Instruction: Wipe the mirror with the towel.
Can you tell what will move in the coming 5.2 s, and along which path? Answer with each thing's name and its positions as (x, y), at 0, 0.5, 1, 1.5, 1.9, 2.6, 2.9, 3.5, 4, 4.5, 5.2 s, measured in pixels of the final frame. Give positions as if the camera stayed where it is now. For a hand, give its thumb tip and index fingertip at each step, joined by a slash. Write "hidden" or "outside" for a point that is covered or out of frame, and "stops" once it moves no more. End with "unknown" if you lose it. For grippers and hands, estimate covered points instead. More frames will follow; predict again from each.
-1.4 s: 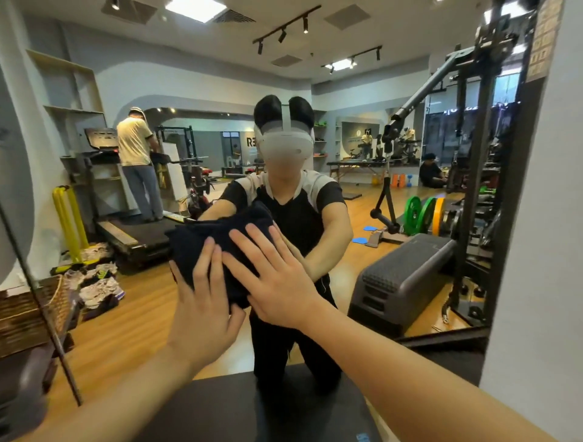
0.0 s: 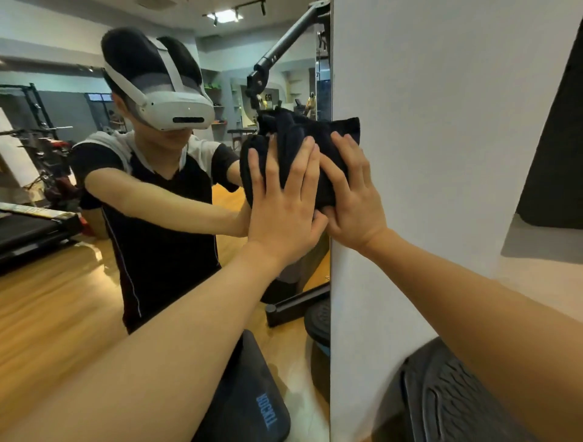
dark navy towel: (301, 162) (268, 233) (32, 282) outside outside outside (64, 396) outside outside (113, 271) (304, 231)
left hand: (312, 210)/(309, 151) (262, 264)/(268, 213) (14, 337)/outside outside outside outside (53, 441)/(32, 392) outside outside (145, 318)/(108, 256) (309, 277)/(309, 227)
right hand: (320, 199)/(322, 156) (279, 272)/(279, 216) (33, 347)/(7, 278) outside outside outside (113, 405)/(66, 383) outside outside (153, 288)/(133, 253) (316, 261)/(321, 228)

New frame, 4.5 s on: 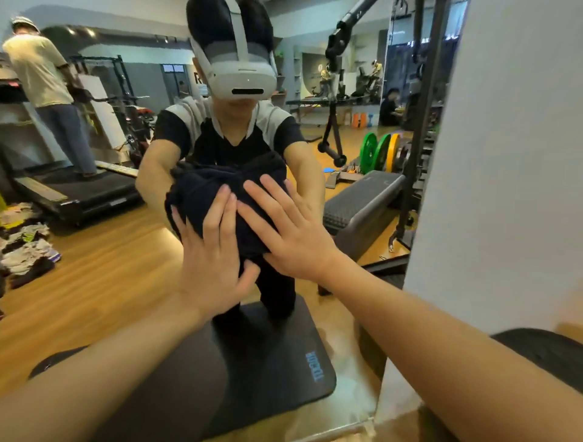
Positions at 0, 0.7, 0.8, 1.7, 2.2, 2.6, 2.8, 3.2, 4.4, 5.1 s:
dark navy towel: (230, 208) (398, 192) (390, 227) (248, 307) (81, 346) (19, 364) (24, 367) (53, 394) (335, 345) (370, 351)
left hand: (250, 253)/(229, 193) (397, 239)/(406, 187) (390, 264)/(399, 218) (217, 336)/(228, 303) (38, 377)/(46, 348) outside outside (32, 423)/(29, 394) (328, 368)/(332, 341) (361, 371)/(370, 352)
right hand: (257, 228)/(247, 193) (403, 225)/(416, 191) (399, 252)/(409, 219) (258, 335)/(245, 304) (98, 376)/(75, 343) (36, 399)/(6, 367) (41, 400)/(10, 372) (76, 424)/(46, 397) (360, 356)/(348, 340) (383, 366)/(380, 350)

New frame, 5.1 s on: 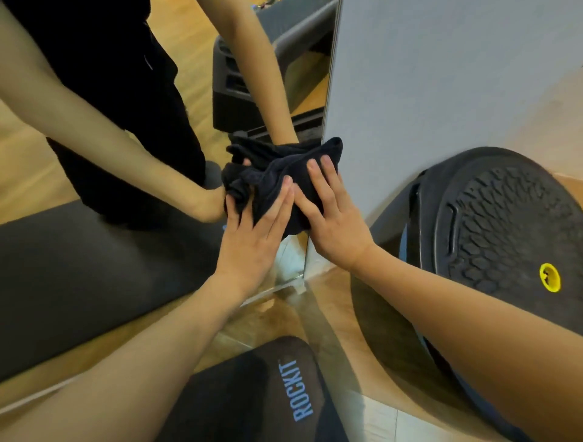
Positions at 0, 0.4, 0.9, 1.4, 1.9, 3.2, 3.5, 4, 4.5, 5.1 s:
dark navy towel: (282, 187) (271, 223) (120, 277) outside outside (223, 282) (274, 258) (281, 274) (223, 300) (50, 378)
left hand: (272, 220)/(280, 185) (254, 248)/(260, 219) (80, 307)/(89, 282) outside outside (209, 309)/(220, 282) (262, 299)/(285, 272) (266, 310)/(288, 287) (201, 339)/(223, 315) outside/(37, 399)
right hand: (304, 208)/(297, 181) (289, 243)/(277, 213) (164, 287)/(122, 270) outside outside (263, 281)/(235, 273) (306, 266)/(284, 254) (305, 290)/(288, 272) (247, 321)/(233, 300) (85, 422)/(47, 384)

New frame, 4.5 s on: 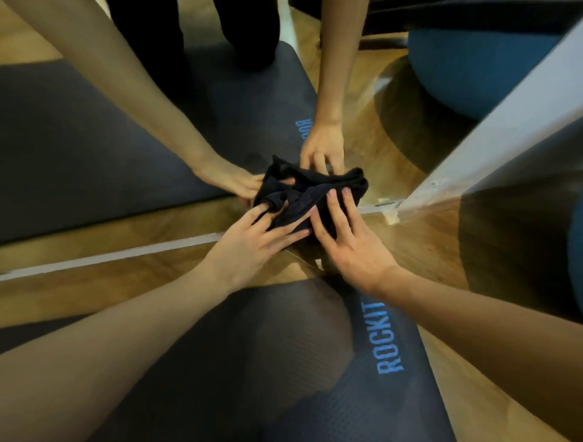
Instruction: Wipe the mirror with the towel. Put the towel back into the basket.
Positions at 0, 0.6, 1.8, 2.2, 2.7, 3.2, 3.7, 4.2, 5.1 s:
dark navy towel: (310, 200) (76, 245) outside hidden hidden hidden hidden hidden hidden
left hand: (270, 246)/(309, 220) (24, 318)/(59, 265) outside unknown
right hand: (337, 235)/(321, 204) (116, 309)/(72, 250) outside unknown

